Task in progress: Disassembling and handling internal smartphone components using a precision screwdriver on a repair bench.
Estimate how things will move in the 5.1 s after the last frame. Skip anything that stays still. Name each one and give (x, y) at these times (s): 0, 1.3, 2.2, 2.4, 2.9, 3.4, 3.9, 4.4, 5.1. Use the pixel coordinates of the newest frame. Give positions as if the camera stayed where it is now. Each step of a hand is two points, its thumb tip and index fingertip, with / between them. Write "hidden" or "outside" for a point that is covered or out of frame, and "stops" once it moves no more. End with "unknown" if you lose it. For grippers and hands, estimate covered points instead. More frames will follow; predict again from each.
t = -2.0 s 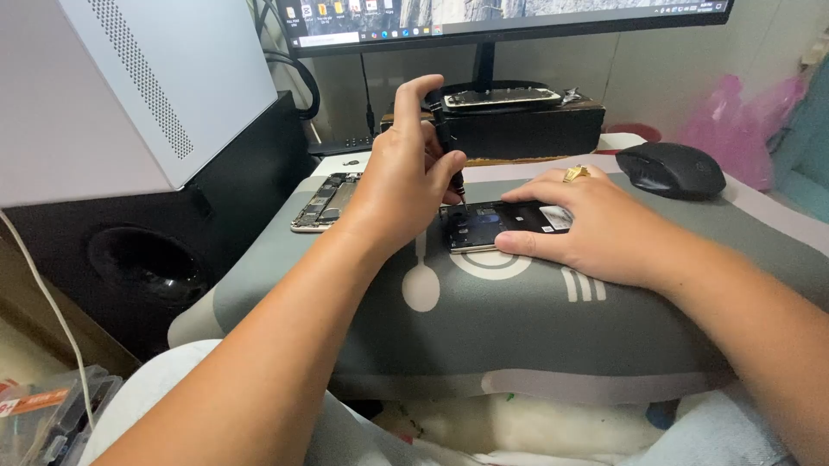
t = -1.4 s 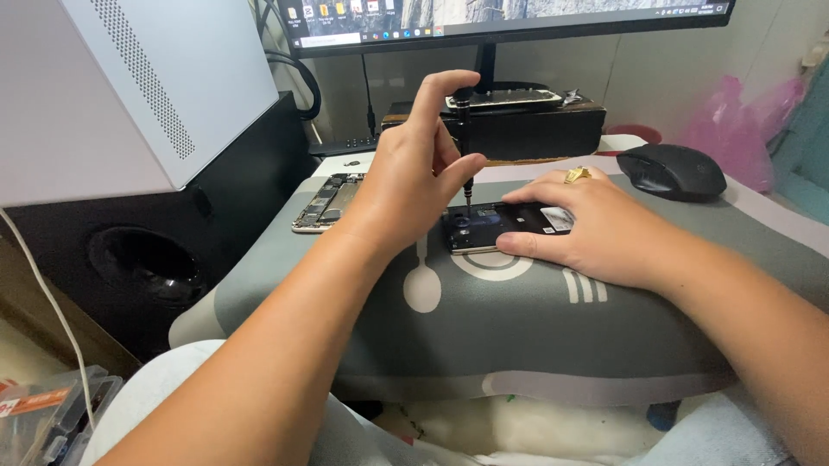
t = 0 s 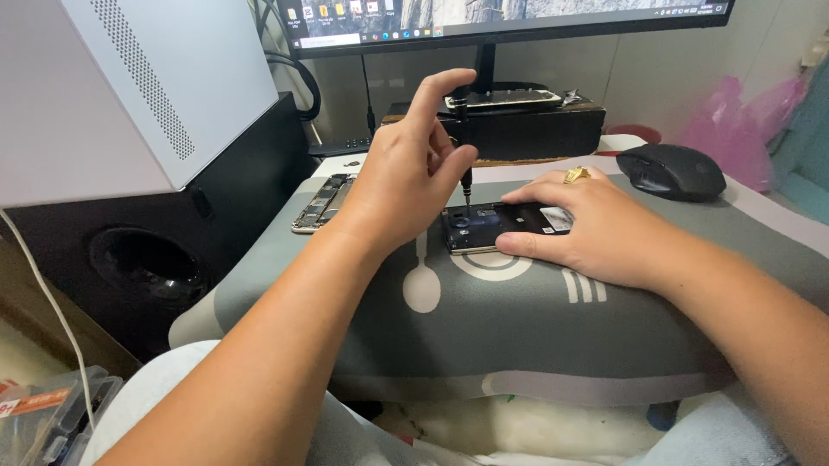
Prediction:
black precision screwdriver: (464, 142) (396, 132) (373, 123) (377, 126) (474, 148) (489, 149) (498, 147) stops
left hand: (465, 154)/(474, 80) (411, 140)/(397, 140) (390, 129)/(373, 131) (397, 134)/(382, 129) (484, 163)/(470, 88) (485, 170)/(493, 88) (514, 170)/(511, 84) (490, 154)/(509, 81) (501, 142)/(510, 87)

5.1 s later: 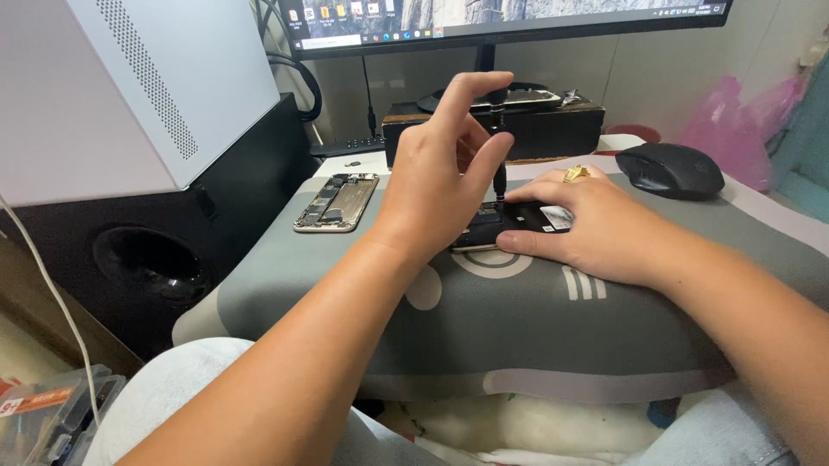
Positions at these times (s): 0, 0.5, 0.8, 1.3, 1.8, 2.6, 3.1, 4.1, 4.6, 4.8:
black precision screwdriver: (499, 149) (498, 149) (498, 149) (498, 146) (496, 144) (480, 146) (486, 146) (499, 146) (392, 107) (373, 128)
left hand: (502, 141)/(511, 87) (487, 138)/(506, 82) (500, 140)/(509, 84) (490, 153)/(507, 79) (502, 169)/(505, 77) (491, 167)/(476, 78) (496, 170)/(488, 79) (499, 179)/(510, 73) (411, 133)/(402, 98) (389, 139)/(375, 133)

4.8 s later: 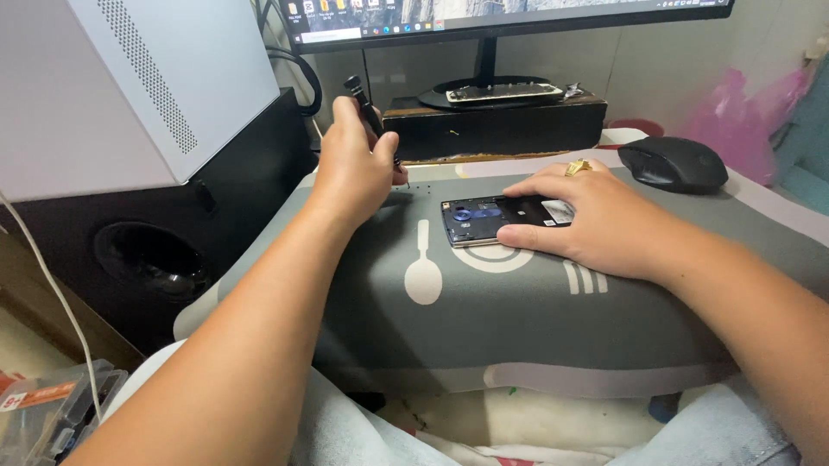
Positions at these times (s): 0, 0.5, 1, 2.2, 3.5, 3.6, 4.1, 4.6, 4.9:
black precision screwdriver: (373, 122) (378, 119) (408, 133) (434, 147) (451, 144) stops
left hand: (389, 134)/(374, 127) (396, 131)/(378, 125) (423, 142)/(391, 101) (443, 170)/(429, 89) (452, 148)/(453, 82) (455, 151)/(458, 79) (442, 145)/(454, 82) (453, 149)/(453, 81) (459, 167)/(453, 78)

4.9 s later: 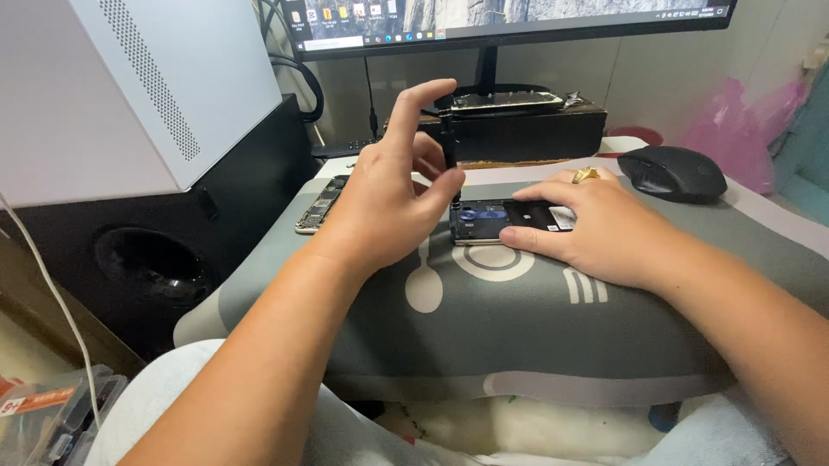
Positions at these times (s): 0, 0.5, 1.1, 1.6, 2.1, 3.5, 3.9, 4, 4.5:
black precision screwdriver: (451, 153) (431, 136) (383, 128) (325, 99) (345, 101) (476, 174) (475, 175) (474, 174) (390, 109)
black smartphone with exposed back: (518, 220) (517, 220) (517, 218) (517, 219) (526, 221) (551, 173) (547, 172) (548, 172) (556, 228)
left hand: (459, 176)/(453, 88) (440, 168)/(417, 72) (399, 148)/(384, 138) (348, 107)/(324, 109) (370, 114)/(350, 103) (509, 199)/(497, 209) (505, 197)/(495, 209) (505, 198)/(492, 209) (398, 101)/(420, 136)
right hand: (505, 237)/(511, 199) (505, 237)/(511, 200) (505, 238)/(511, 200) (508, 239)/(512, 200) (534, 246)/(535, 182) (567, 172)/(545, 154) (574, 167)/(538, 148) (573, 170)/(539, 147) (562, 197)/(524, 183)

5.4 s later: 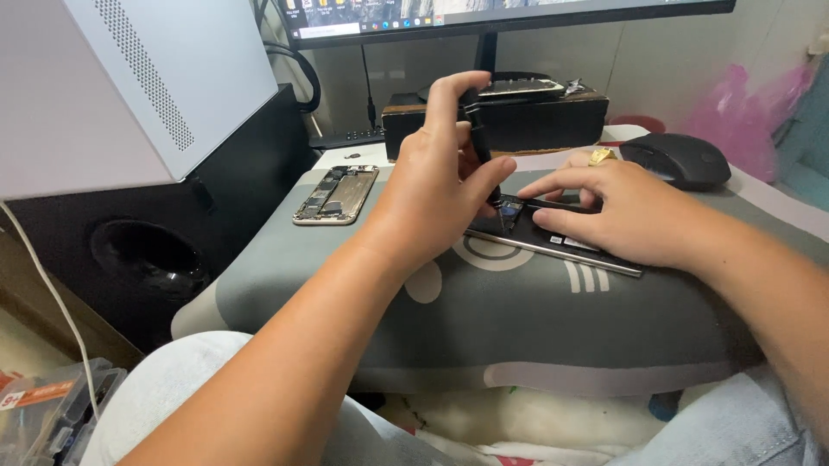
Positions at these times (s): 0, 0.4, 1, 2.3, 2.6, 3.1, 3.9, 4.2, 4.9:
black precision screwdriver: (483, 151) (486, 148) (500, 145) (504, 148) (506, 146) (503, 145) (497, 143) (466, 130) (366, 117)
left hand: (508, 163)/(488, 82) (501, 163)/(497, 80) (511, 171)/(524, 73) (509, 137)/(529, 75) (504, 139)/(533, 70) (510, 142)/(530, 77) (506, 157)/(517, 72) (483, 151)/(453, 41) (383, 132)/(368, 131)

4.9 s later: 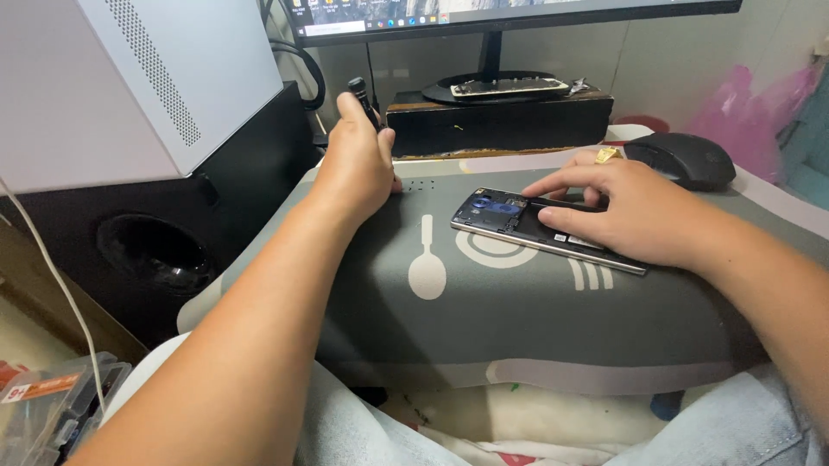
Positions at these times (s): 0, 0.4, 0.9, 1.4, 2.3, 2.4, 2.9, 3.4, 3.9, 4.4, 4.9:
black precision screwdriver: (370, 114) (332, 89) (362, 83) (367, 84) (499, 157) (504, 161) (567, 155) (574, 199) (580, 204) (572, 186) (556, 148)
black smartphone with exposed back: (545, 229) (545, 229) (548, 230) (533, 226) (573, 152) (576, 160) (593, 173) (593, 169) (591, 166) (592, 165) (588, 174)
left hand: (387, 129)/(372, 128) (355, 97)/(337, 97) (376, 89)/(368, 108) (375, 93)/(370, 106) (531, 168)/(491, 201) (542, 178)/(497, 198) (580, 163)/(553, 175) (582, 240)/(576, 211) (585, 245)/(578, 210) (584, 228)/(569, 208) (607, 191)/(545, 194)
right hand: (542, 215)/(522, 199) (543, 214)/(522, 199) (568, 207)/(554, 205) (511, 245)/(546, 188) (601, 122)/(562, 129) (598, 112)/(533, 119) (604, 119)/(576, 123) (611, 117)/(573, 124) (600, 111)/(558, 128) (604, 102)/(558, 121) (605, 107)/(569, 144)

